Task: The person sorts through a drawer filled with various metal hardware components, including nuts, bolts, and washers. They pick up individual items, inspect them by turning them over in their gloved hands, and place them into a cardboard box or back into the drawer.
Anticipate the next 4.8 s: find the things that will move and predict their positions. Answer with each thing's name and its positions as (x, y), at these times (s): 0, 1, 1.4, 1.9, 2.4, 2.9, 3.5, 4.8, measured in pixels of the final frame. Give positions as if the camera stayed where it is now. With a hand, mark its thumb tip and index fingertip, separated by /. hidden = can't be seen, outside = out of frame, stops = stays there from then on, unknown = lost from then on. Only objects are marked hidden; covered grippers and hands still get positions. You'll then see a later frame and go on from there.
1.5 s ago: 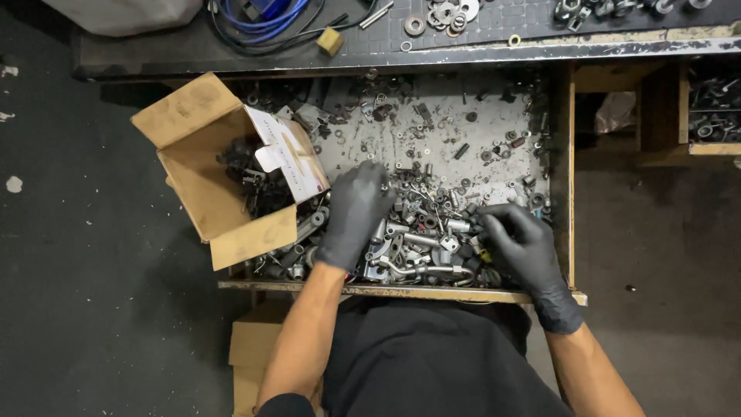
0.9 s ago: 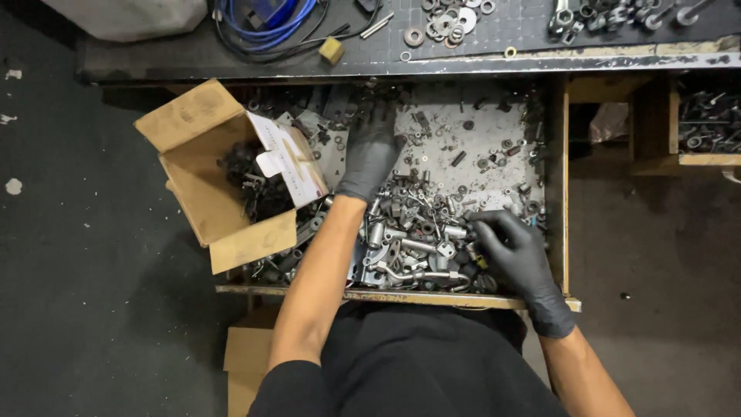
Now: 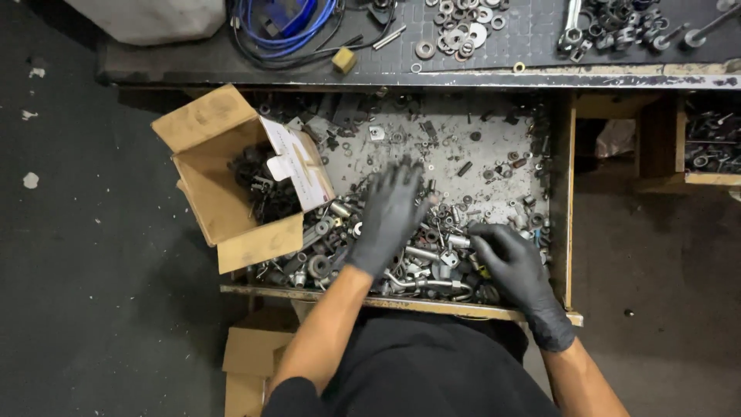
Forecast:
left hand: (437, 197)/(423, 163) (357, 302)/(345, 289) (366, 293)/(342, 297) (403, 246)/(390, 248) (427, 102)/(426, 91) (446, 103)/(447, 89) (461, 177)/(462, 168) (430, 158)/(428, 155)
right hand: (474, 242)/(467, 231) (438, 318)/(450, 306) (436, 317)/(455, 319) (435, 275)/(452, 273) (459, 250)/(458, 237) (453, 239)/(449, 225) (501, 205)/(484, 185) (483, 198)/(463, 197)

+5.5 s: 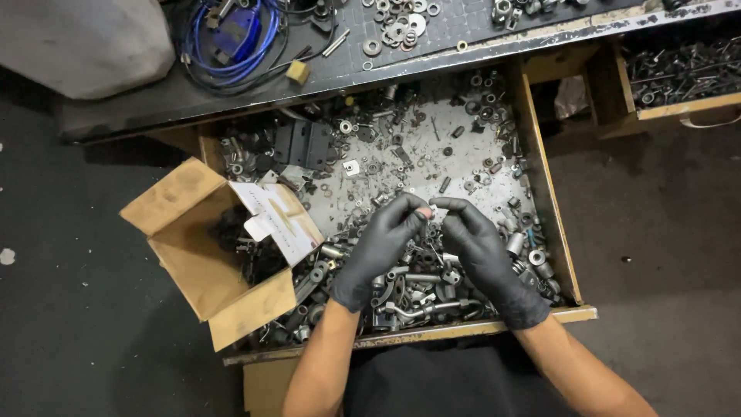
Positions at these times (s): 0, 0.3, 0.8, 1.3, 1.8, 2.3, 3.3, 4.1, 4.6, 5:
square silver plate with threaded hole: (351, 168) (351, 168) (351, 168) (351, 168) (351, 168) (351, 168) (351, 168) (401, 192) (436, 257) (464, 269)
small square metal clip nut: hidden hidden (472, 217) (477, 211) (478, 181) hidden hidden hidden hidden hidden
small silver hex nut: (433, 211) (449, 209) (474, 207) (476, 200) (477, 171) hidden hidden hidden hidden hidden
left hand: (429, 210)/(433, 215) (430, 214)/(435, 219) (404, 194)/(398, 193) (385, 196)/(370, 162) (407, 214)/(401, 189) (411, 218)/(406, 193) (356, 199)/(356, 179) (403, 199)/(401, 185) (446, 255)/(449, 236) (451, 287)/(444, 265)
right hand: (448, 217)/(435, 200) (459, 208)/(446, 214) (495, 188)/(463, 188) (508, 186)/(464, 167) (504, 157)/(464, 137) (474, 151)/(445, 155) (413, 206)/(409, 196) (455, 210)/(450, 183) (431, 272)/(445, 217) (459, 281)/(457, 240)

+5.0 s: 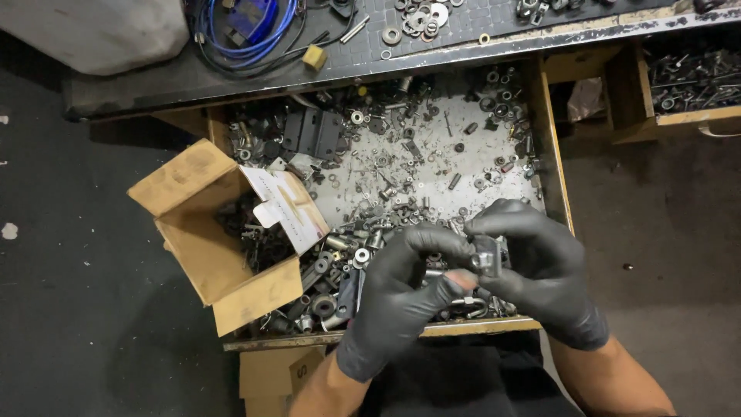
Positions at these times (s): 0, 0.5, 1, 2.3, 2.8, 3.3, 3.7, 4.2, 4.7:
square silver plate with threaded hole: (485, 256) (500, 268) (504, 282) (500, 229) (515, 225) (518, 230) (575, 208) (604, 190) (601, 195)
left hand: (471, 275)/(464, 252) (485, 303)/(468, 276) (486, 318)/(480, 289) (484, 245)/(485, 226) (502, 239)/(504, 218) (502, 233)/(497, 229) (567, 213)/(554, 208) (588, 195)/(577, 189) (583, 197)/(575, 193)
right hand: (476, 270)/(476, 228) (503, 291)/(481, 246) (511, 309)/(477, 251) (500, 235)/(485, 241) (520, 236)/(520, 231) (527, 238)/(527, 235) (695, 115)/(705, 110) (672, 109)/(675, 108) (679, 105)/(686, 106)

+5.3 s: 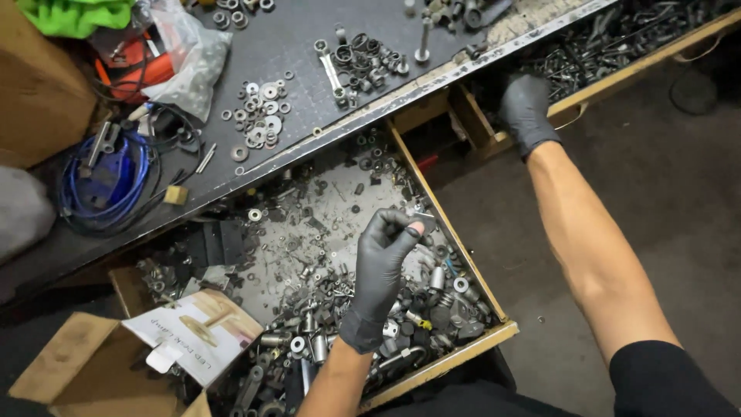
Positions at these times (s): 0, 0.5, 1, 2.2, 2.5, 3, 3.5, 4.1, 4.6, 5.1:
square silver plate with threaded hole: (423, 220) (414, 223) (415, 285) (423, 280) (421, 290) (436, 312) (420, 309) (394, 302) (399, 306) (418, 311)
short flanged steel bolt: hidden (463, 199) (461, 283) (435, 285) (434, 293) (441, 313) (430, 304) (404, 301) (407, 301) (425, 310)
left hand: (422, 225)/(411, 223) (415, 226)/(400, 219) (403, 287)/(418, 271) (413, 308)/(413, 281) (406, 311)/(411, 290) (433, 334)/(416, 288) (416, 324)/(401, 288) (396, 321)/(382, 281) (399, 324)/(387, 284) (414, 331)/(404, 285)
right hand: (500, 95)/(508, 94) (461, 197)/(476, 191) (458, 299)/(480, 273) (431, 303)/(446, 288) (431, 303)/(445, 293) (453, 325)/(453, 295) (434, 270)/(438, 310) (422, 293)/(406, 266) (409, 307)/(403, 227) (430, 288)/(393, 252)

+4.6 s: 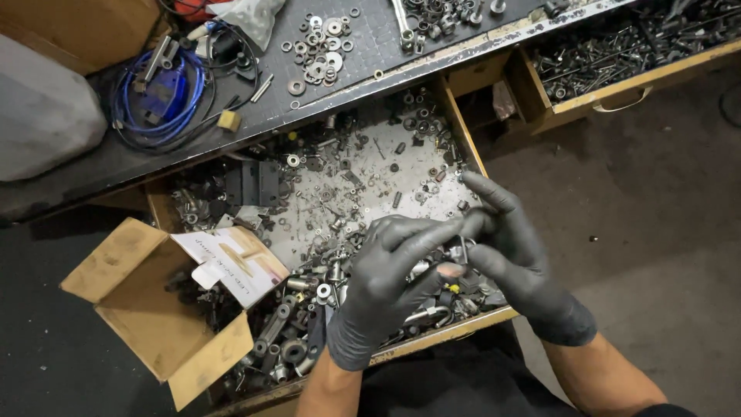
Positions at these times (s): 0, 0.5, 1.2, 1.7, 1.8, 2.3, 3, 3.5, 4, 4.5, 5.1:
square silver plate with threaded hole: (462, 249) (484, 255) (459, 253) (452, 233) (449, 230) (454, 224) hidden hidden hidden hidden hidden
short flanged steel bolt: (469, 247) (491, 255) (463, 248) hidden hidden hidden hidden hidden hidden hidden hidden
left hand: (459, 267)/(454, 226) (477, 274)/(473, 227) (470, 255)/(459, 228) (464, 244)/(466, 190) (452, 224)/(468, 196) (459, 231)/(466, 195) (440, 209)/(462, 200) (427, 195)/(453, 209) (430, 177)/(450, 207) (519, 163)/(524, 146) (650, 144)/(635, 124)
right hand: (470, 253)/(469, 177) (502, 232)/(458, 199) (481, 243)/(466, 205) (465, 234)/(455, 232) (459, 242)/(452, 237) (462, 229)/(454, 226) (448, 240)/(443, 234) (438, 237)/(439, 231) (468, 231)/(467, 233) (540, 178)/(525, 208) (600, 166)/(579, 178)

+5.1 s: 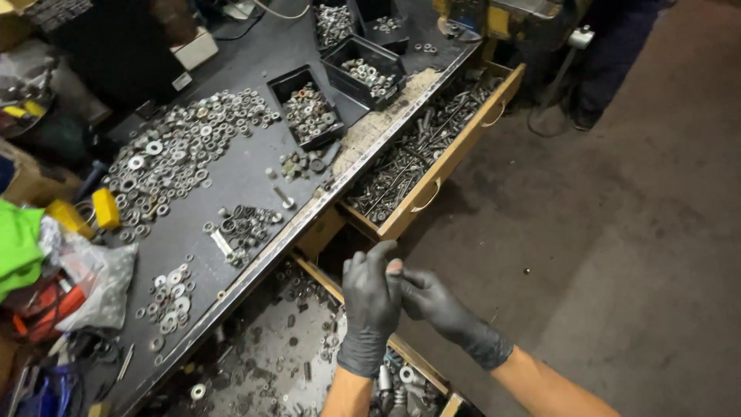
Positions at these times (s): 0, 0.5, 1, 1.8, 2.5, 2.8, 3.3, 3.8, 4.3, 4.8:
small silver hex nut: hidden hidden hidden (315, 332) (320, 346) (315, 382) (315, 381) (322, 373) hidden hidden
left hand: (396, 265)/(393, 246) (398, 263)/(384, 233) (367, 293)/(367, 269) (316, 339)/(305, 323) (314, 393)/(294, 362) (318, 393)/(309, 368) (314, 387)/(306, 370) (320, 377)/(309, 343) (346, 342)/(343, 316) (332, 360)/(331, 330)
right hand: (395, 281)/(393, 293) (411, 101)/(417, 113) (406, 105)/(380, 118) (331, 312)/(292, 301) (321, 356)/(315, 345) (321, 381)/(312, 376) (320, 391)/(312, 377) (329, 380)/(322, 366) (343, 98)/(339, 89) (341, 223)/(335, 222)

